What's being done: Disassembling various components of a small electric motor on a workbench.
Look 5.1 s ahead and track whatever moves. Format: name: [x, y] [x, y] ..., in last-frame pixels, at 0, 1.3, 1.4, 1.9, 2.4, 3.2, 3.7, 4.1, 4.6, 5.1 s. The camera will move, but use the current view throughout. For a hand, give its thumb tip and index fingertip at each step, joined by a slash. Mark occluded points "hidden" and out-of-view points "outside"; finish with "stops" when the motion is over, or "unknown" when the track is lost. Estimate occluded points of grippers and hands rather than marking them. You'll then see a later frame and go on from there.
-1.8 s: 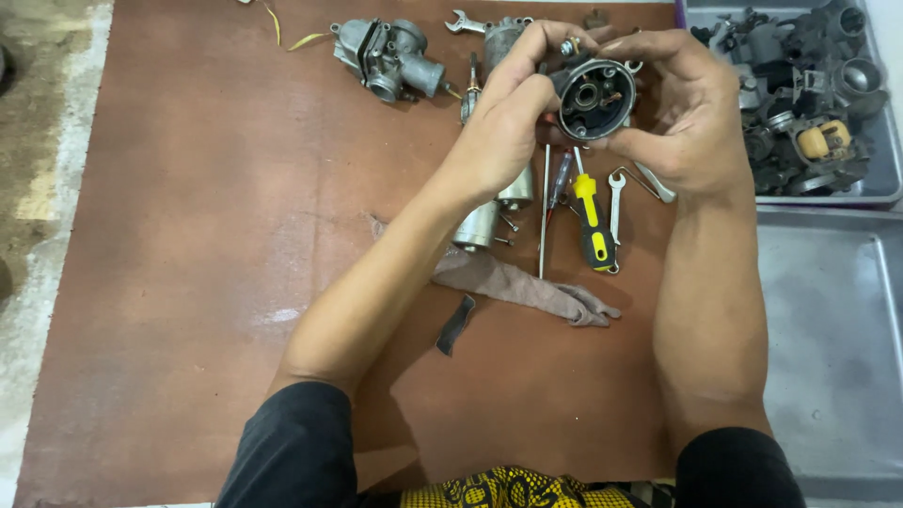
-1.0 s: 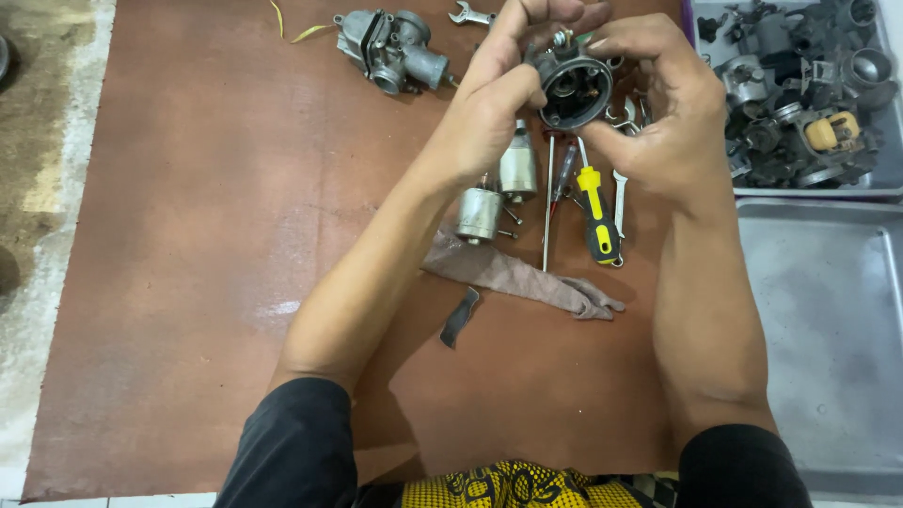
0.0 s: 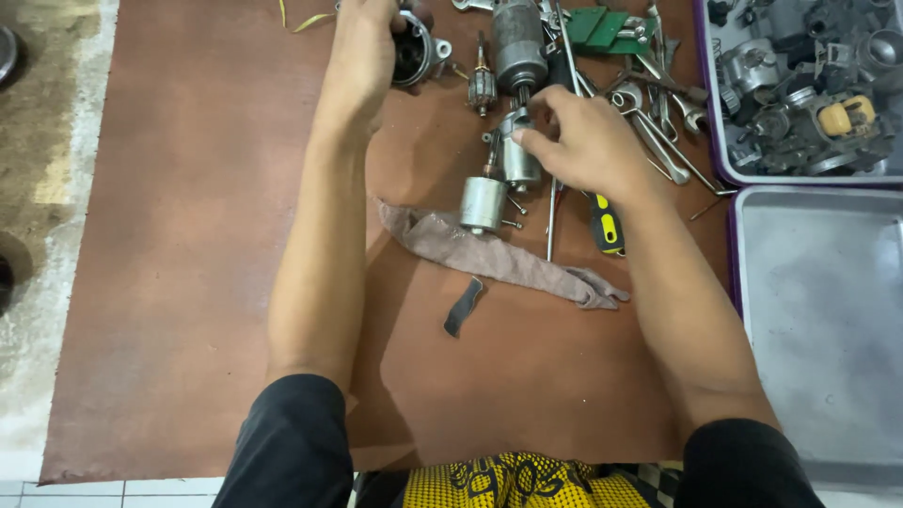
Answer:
round metal motor end cap: [411, 51] [402, 139] [401, 140] [398, 144] [398, 145] [420, 150] stops
cylindrical metal motor housing: [483, 203] [472, 195] [472, 196] [479, 173] [473, 134] [490, 137] [490, 102] [504, 83] [534, 87] [526, 89]
dark motor armature with shaft: [492, 159] [483, 143] [483, 144] [491, 116] [507, 105] [529, 125] [565, 60] [551, 44] [579, 81] [574, 87]
left hand: outside/[410, 17] [426, 105]/[409, 95] [427, 105]/[410, 101] [435, 97]/[409, 100] [443, 92]/[410, 101] [445, 85]/[405, 89] [521, 125]/[551, 71] [549, 138]/[556, 42] [553, 120]/[567, 50] [553, 125]/[567, 65]
right hand: [526, 135]/[541, 110] [506, 229]/[479, 167] [505, 228]/[478, 168] [509, 192]/[485, 141] [484, 140]/[485, 129] [514, 119]/[498, 143] [512, 137]/[546, 79] [546, 139]/[595, 29] [607, 63]/[623, 62] [612, 76]/[617, 71]

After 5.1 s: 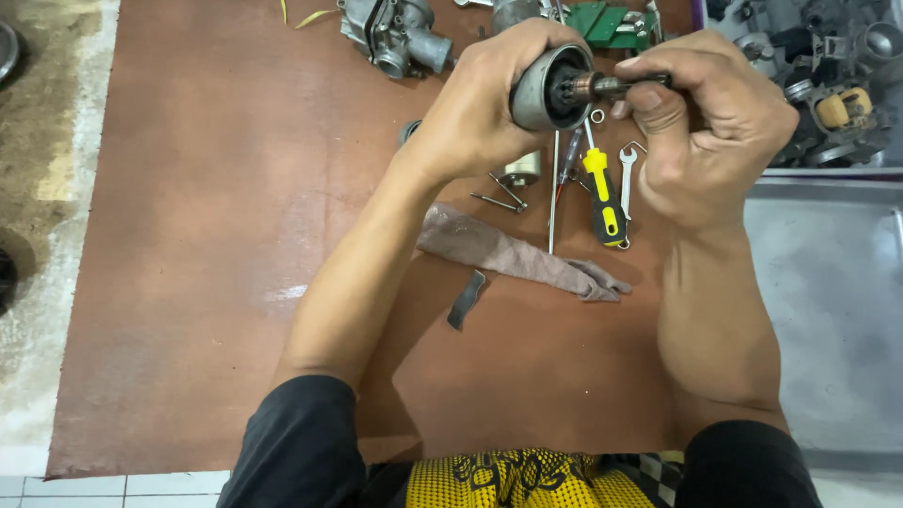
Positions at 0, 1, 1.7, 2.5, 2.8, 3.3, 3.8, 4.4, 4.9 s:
cylindrical metal motor housing: [547, 89] [526, 115] [518, 91] [431, 19] [422, 17] [340, 19] [393, 80] [401, 105] [403, 109]
dark motor armature with shaft: [587, 86] [555, 114] [545, 104] [635, 76] [621, 79] [608, 77] [597, 84] [590, 89] [579, 98]
left hand: [560, 124]/[577, 63] [522, 84]/[530, 77] [507, 90]/[533, 61] [442, 54]/[431, 5] [431, 50]/outside [360, 49]/[339, 11] [395, 132]/[406, 77] [397, 158]/[422, 108] [395, 156]/[434, 98]
right hand: [624, 74]/[628, 70] [555, 137]/[566, 165] [558, 119]/[562, 105] [654, 107]/[647, 64] [639, 110]/[643, 64] [632, 107]/[633, 69] [622, 112]/[625, 71] [612, 115]/[615, 77] [606, 122]/[599, 87]

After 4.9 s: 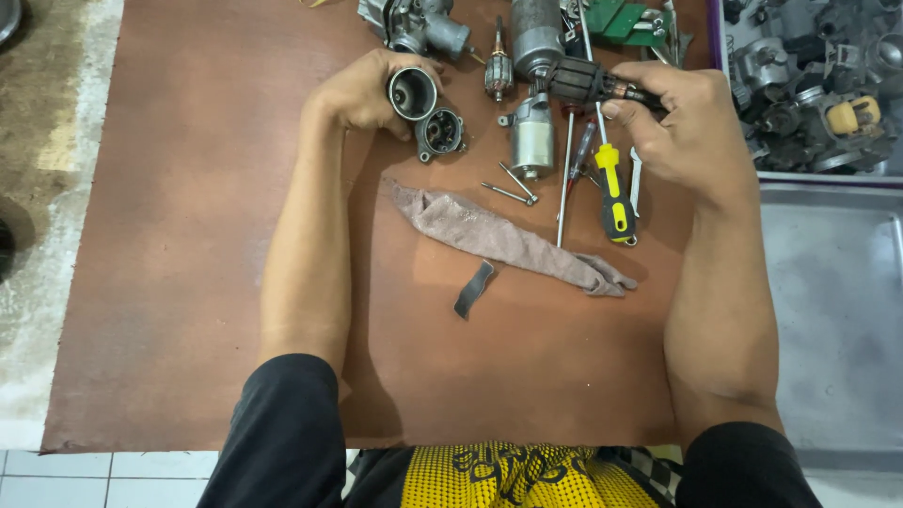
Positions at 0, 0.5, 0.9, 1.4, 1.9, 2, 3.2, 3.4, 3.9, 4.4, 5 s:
cylindrical metal motor housing: [412, 93] [414, 93] [408, 89] [390, 80] [366, 77] [366, 77] [387, 84] [389, 86] stops
dark motor armature with shaft: [593, 85] [585, 89] [576, 98] [572, 102] [569, 105] [568, 106] [568, 109] [564, 111] [562, 110] [576, 82] [583, 72]
left hand: [402, 141]/[443, 83] [403, 139]/[441, 89] [403, 140]/[427, 88] [389, 131]/[401, 72] [370, 124]/[367, 68] [372, 122]/[364, 68] [383, 138]/[379, 74] [385, 136]/[376, 70] [404, 95]/outside [570, 127]/[591, 28] [568, 113]/[583, 33]
right hand: [620, 110]/[614, 74] [612, 115]/[603, 80] [605, 124]/[601, 83] [602, 128]/[596, 89] [601, 131]/[594, 93] [600, 130]/[592, 92] [598, 134]/[588, 88] [599, 132]/[587, 90] [595, 131]/[585, 89] [599, 110]/[602, 73] [600, 99]/[604, 76]

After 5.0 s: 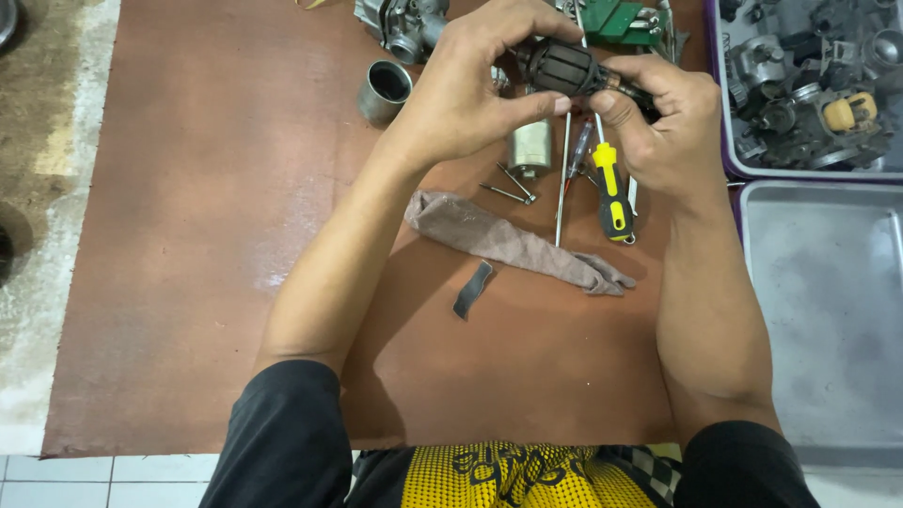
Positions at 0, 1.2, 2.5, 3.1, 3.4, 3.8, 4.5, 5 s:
dark motor armature with shaft: [574, 72] [560, 57] [460, 151] [486, 160] [486, 160] [479, 165] stops
left hand: [561, 113]/[574, 33] [545, 89]/[547, 41] [457, 37]/[440, 19] [460, 45]/[442, 24] [459, 51]/[442, 22] [446, 60]/[415, 24] [449, 72]/[426, 35] [454, 78]/[440, 40]
right hand: [593, 99]/[597, 75] [636, 94]/[638, 53] [456, 200]/[458, 196] [463, 203]/[470, 205] [465, 207]/[469, 204] [575, 133]/[608, 125] [630, 126]/[626, 112] [603, 125]/[622, 102]

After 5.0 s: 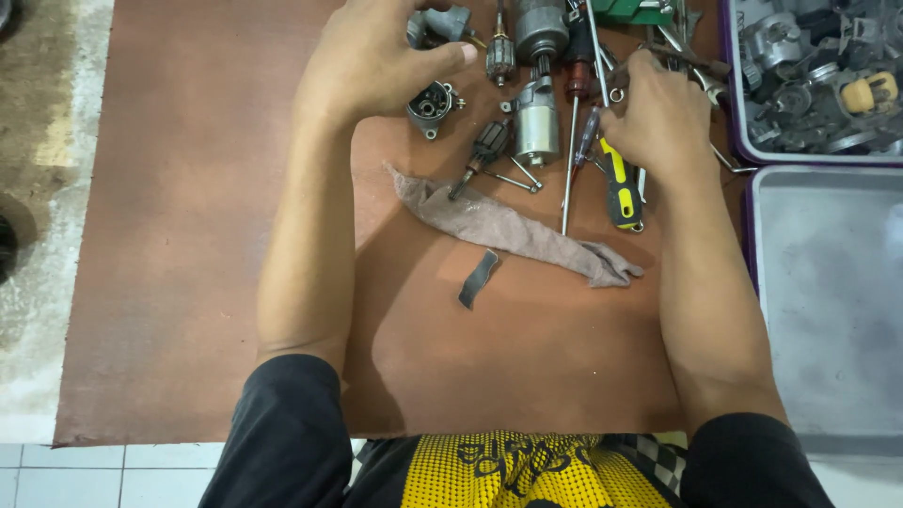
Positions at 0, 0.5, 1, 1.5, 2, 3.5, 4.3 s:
round metal motor end cap: [430, 103] [430, 103] [440, 100] [449, 102] [502, 126] [540, 220] [508, 204]
long screwdriver with red and black handle: [577, 93] [580, 88] [592, 87] [636, 45] [687, 27] [677, 151] [587, 97]
left hand: [457, 61]/[442, 20] [449, 66]/[427, 19] [426, 136]/[422, 85] [442, 130]/[425, 101] [487, 163]/[497, 109] [501, 235]/[524, 215] [496, 234]/[503, 180]
right hand: [611, 110]/[632, 85] [584, 123]/[601, 135] [592, 112]/[610, 117] [628, 52]/[632, 64] [668, 26]/[680, 2] [698, 27]/outside [732, 4]/[657, 14]

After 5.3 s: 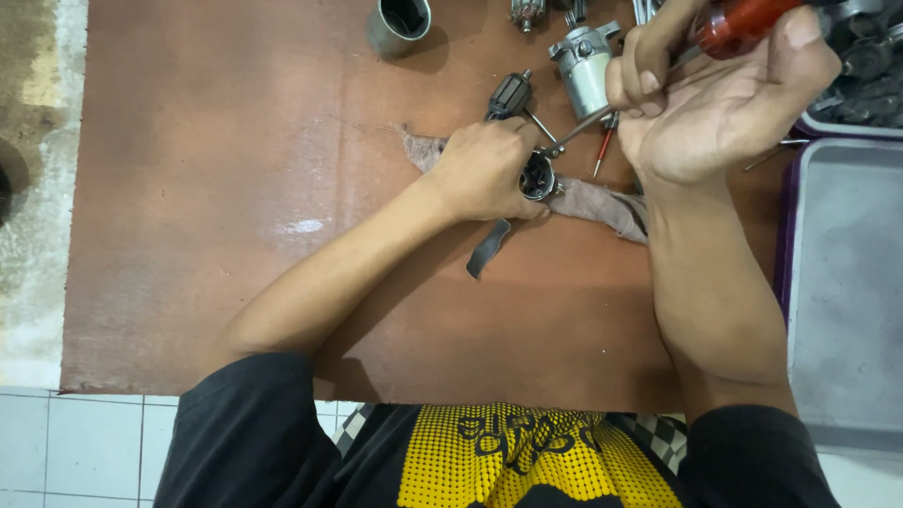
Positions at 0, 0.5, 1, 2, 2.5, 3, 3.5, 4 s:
right hand: [812, 29]/outside [815, 37]/[683, 0] [811, 43]/[684, 3] [635, 30]/outside [645, 36]/outside [660, 29]/outside [670, 23]/outside [662, 28]/outside

